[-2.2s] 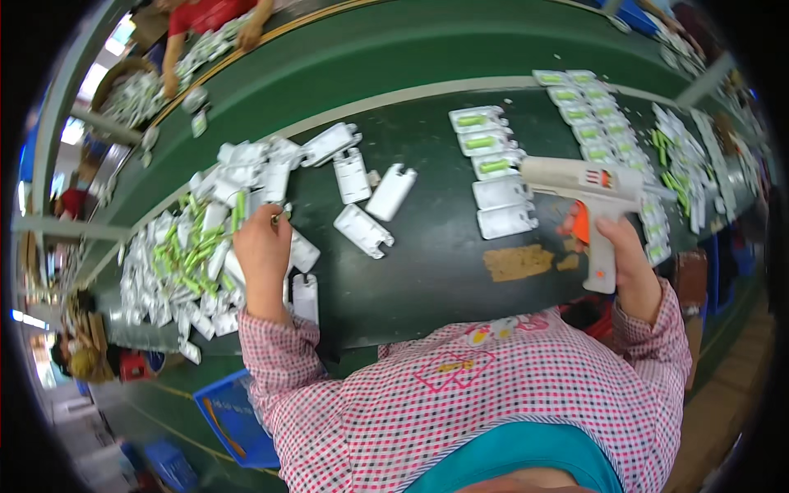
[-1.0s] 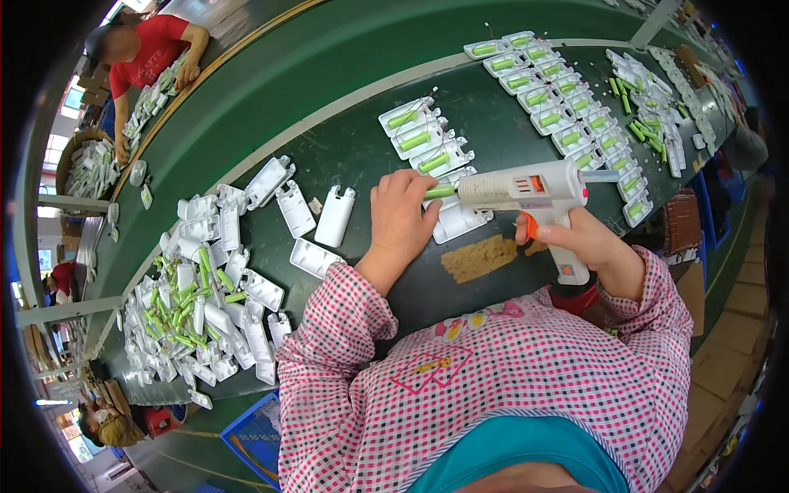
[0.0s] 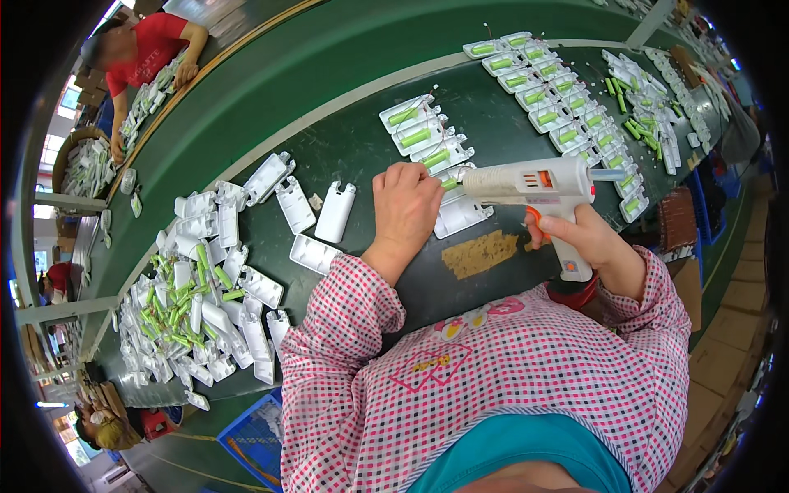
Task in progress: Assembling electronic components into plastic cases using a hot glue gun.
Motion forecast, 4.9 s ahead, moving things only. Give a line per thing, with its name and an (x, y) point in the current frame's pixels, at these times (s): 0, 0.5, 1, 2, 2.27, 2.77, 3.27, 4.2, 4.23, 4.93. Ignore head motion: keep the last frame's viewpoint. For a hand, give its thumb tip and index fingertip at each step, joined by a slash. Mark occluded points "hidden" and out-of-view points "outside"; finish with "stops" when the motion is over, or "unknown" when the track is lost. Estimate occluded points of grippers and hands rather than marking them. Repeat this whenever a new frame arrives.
white hot glue gun: (538, 184) (553, 184) (550, 186) (540, 219) (540, 216) (552, 216) (553, 231) (552, 225) (552, 224) (566, 211)
green battery with wire: hidden hidden hidden hidden hidden (428, 233) (458, 212) stops
left hand: (437, 192)/(438, 185) (257, 287)/(252, 284) (226, 285)/(224, 282) (234, 280)/(225, 274) (231, 281)/(222, 278) (414, 246)/(406, 240) (448, 221)/(444, 216) (379, 235)/(392, 215) (361, 239)/(374, 218) (361, 224)/(337, 228)
right hand: (541, 222)/(529, 217) (567, 218)/(544, 204) (566, 227)/(539, 210) (544, 260)/(532, 250) (545, 256)/(531, 245) (560, 253)/(538, 238) (562, 267)/(540, 246) (558, 261)/(541, 252) (560, 259)/(541, 251) (574, 247)/(548, 236)

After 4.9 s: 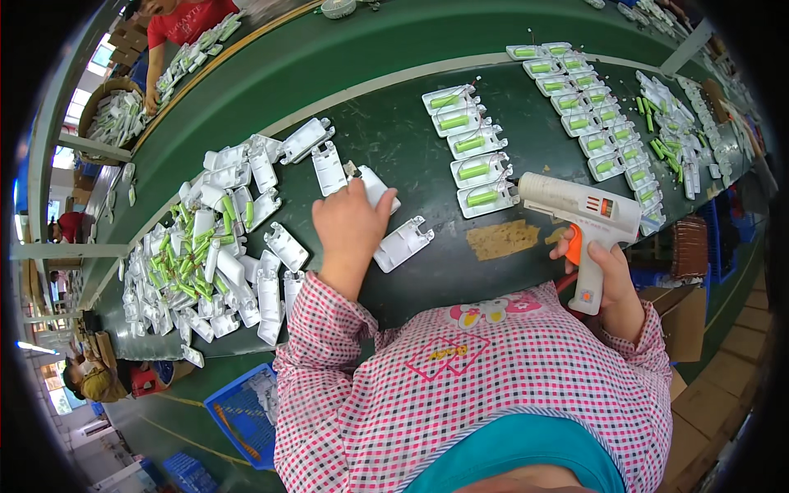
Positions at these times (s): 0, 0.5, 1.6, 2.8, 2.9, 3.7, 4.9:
white hot glue gun: (588, 208) (583, 208) (596, 201) (559, 198) (559, 197) (568, 200) (574, 214)
white plastic case: (376, 189) (392, 182) (502, 196) (487, 185) stops
white plastic case: (402, 244) (402, 244) (509, 226) (495, 214) stops
left hand: (389, 197)/(365, 197) (383, 204)/(385, 183) (492, 218)/(491, 210) (395, 232)/(395, 228) (393, 232)/(394, 228) (248, 207)/(239, 202) (474, 193)/(473, 184)
right hand: (593, 242)/(568, 231) (589, 244)/(563, 231) (600, 239)/(572, 220) (558, 235)/(546, 226) (558, 236)/(548, 227) (581, 235)/(560, 219) (572, 249)/(555, 233)

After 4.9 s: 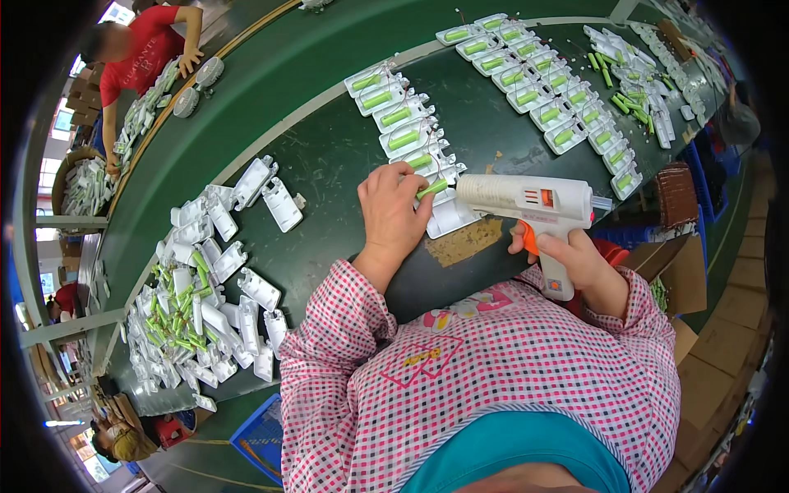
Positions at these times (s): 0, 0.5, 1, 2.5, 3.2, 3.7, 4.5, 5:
white hot glue gun: (534, 200) (526, 193) (527, 197) (554, 185) (550, 176) (547, 184) (547, 178) (554, 185)
white plastic case: hidden hidden hidden (275, 292) (275, 292) (299, 252) (329, 212) (329, 212)
left hand: (428, 197)/(424, 189) (427, 196)/(423, 193) (408, 208)/(410, 192) (198, 267)/(172, 258) (204, 362)/(204, 363) (251, 317)/(243, 310) (381, 348)/(372, 315) (339, 268)/(332, 254)
right hand: (537, 238)/(518, 223) (528, 230)/(511, 218) (530, 235)/(516, 228) (572, 225)/(542, 206) (571, 217)/(539, 199) (562, 228)/(531, 209) (564, 224)/(529, 204) (570, 231)/(533, 207)

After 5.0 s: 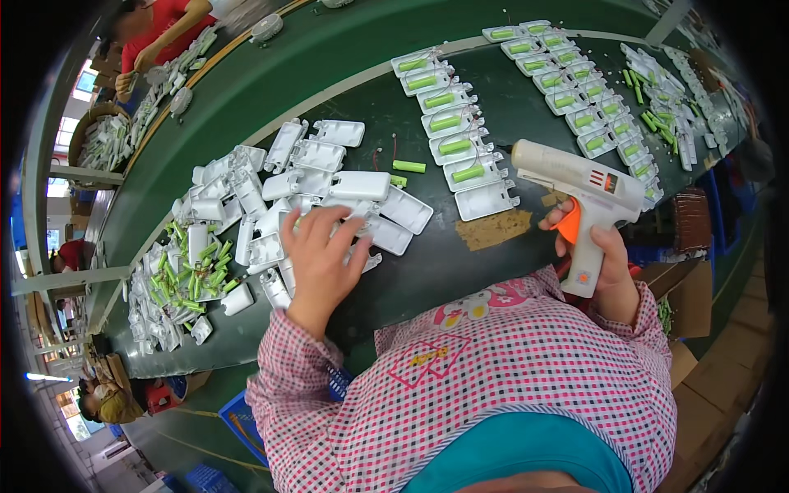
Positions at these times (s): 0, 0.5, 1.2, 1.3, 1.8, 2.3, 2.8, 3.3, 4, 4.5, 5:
white hot glue gun: (584, 181) (564, 215) (561, 219) (565, 217) (571, 227) (570, 216) (575, 214) (579, 201) (583, 206) (591, 213) (578, 233)
green battery with wire: (409, 166) (409, 142) (457, 242) (469, 221) (482, 199) (486, 198) (482, 192) stops
white plastic case: (406, 210) (406, 210) (406, 210) (406, 210) (406, 210) (406, 210) (392, 204) (395, 225) (440, 256) (504, 214) (496, 218)
white plastic case: (387, 234) (387, 234) (387, 234) (387, 234) (387, 234) (387, 234) (387, 234) (360, 240) (456, 283) (513, 241) (502, 249)
white plastic case: (360, 186) (360, 186) (360, 186) (360, 186) (360, 186) (360, 186) (360, 186) (360, 186) (360, 186) (360, 186) (388, 167)
left hand: (366, 237)/(363, 222) (403, 150)/(408, 141) (445, 255)/(444, 245) (454, 234)/(451, 224) (470, 206)/(469, 198) (475, 204)/(471, 197) (418, 243)/(421, 219) (393, 253)/(370, 242) (429, 278)/(426, 272) (492, 237)/(492, 228) (372, 186)/(385, 157)
right hand: (596, 226)/(563, 201) (573, 254)/(549, 231) (563, 259)/(551, 235) (565, 257)/(553, 236) (578, 266)/(556, 241) (571, 253)/(554, 238) (580, 252)/(560, 244) (588, 240)/(562, 231) (591, 251)/(563, 233) (598, 260)/(571, 238) (586, 273)/(564, 251)

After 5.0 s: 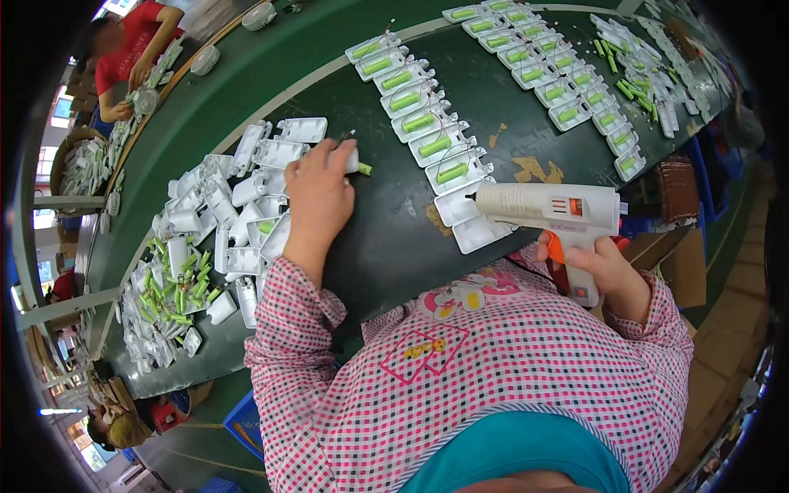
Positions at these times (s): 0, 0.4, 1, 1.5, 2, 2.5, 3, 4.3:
white hot glue gun: (557, 208) (553, 214) (540, 213) (553, 209) (561, 215) (559, 215) (568, 208) (560, 242)
green battery with wire: (364, 168) (364, 168) (375, 167) (453, 206) (466, 199) stops
green battery with wire: hidden (305, 171) (305, 171) (305, 171) (305, 171) (305, 171) hidden (419, 233)
white plastic case: (349, 159) (266, 158) hidden hidden hidden hidden hidden hidden
left hand: (339, 180)/(349, 149) (283, 156)/(267, 122) (364, 178)/(369, 163) (446, 217)/(439, 208) (454, 208)/(453, 202) (455, 208)/(452, 201) (319, 172)/(326, 159) (417, 244)/(416, 237)
right hand: (570, 251)/(545, 229) (564, 257)/(543, 238) (546, 258)/(529, 232) (557, 254)/(543, 228) (570, 253)/(547, 233) (564, 252)/(547, 237) (579, 254)/(551, 220) (562, 286)/(553, 247)

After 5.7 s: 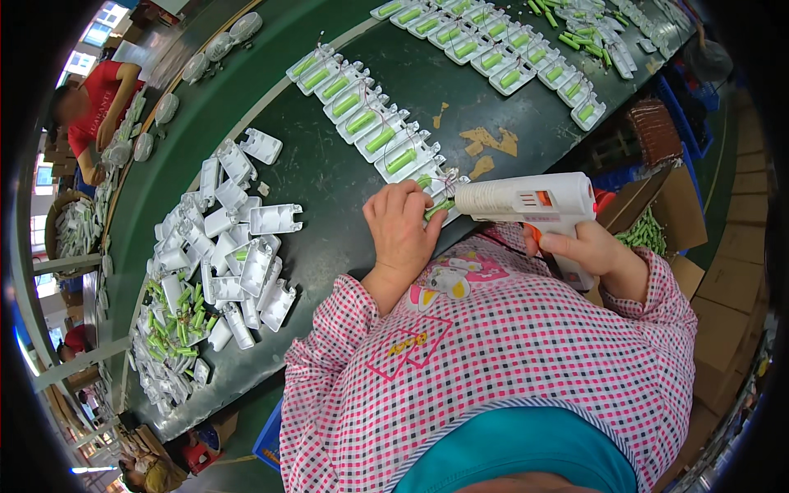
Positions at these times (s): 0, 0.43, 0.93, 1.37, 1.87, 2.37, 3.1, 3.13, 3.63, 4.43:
white hot glue gun: (533, 201) (540, 200) (446, 202) (334, 249) (325, 225) (312, 219) (308, 217) (308, 217) (455, 155) (442, 150)
green battery with wire: (401, 160) (401, 160) (401, 160) (401, 160) (432, 150) (528, 101) stops
green battery with wire: (420, 184) (420, 184) (420, 184) (420, 184) (444, 180) (538, 127) (545, 119) stops
green battery with wire: (438, 210) (439, 206) (439, 207) (440, 208) (473, 205) (551, 151) (559, 142) stops
white plastic case: (404, 159) (404, 159) (404, 159) (404, 159) (434, 149) (529, 101) stops
white plastic case: (427, 180) (427, 180) (427, 180) (427, 180) (447, 178) (541, 126) (548, 118) stops
white plastic case: (445, 210) (445, 210) (445, 208) (444, 208) (473, 206) (551, 153) (559, 144) (560, 143) stops
left hand: (440, 216)/(430, 205) (434, 213)/(424, 199) (502, 270)/(497, 227) (428, 265)/(409, 240) (419, 260)/(406, 238) (414, 255)/(401, 235) (412, 254)/(400, 234) (412, 254)/(400, 234) (481, 245)/(463, 232) (467, 231)/(456, 207)
right hand: (544, 240)/(524, 220) (550, 240)/(531, 220) (473, 267)/(429, 200) (476, 185)/(453, 156) (489, 184)/(468, 165) (565, 140)/(555, 122) (576, 126)/(568, 111) (580, 125)/(572, 110) (471, 245)/(452, 201) (577, 130)/(576, 124)

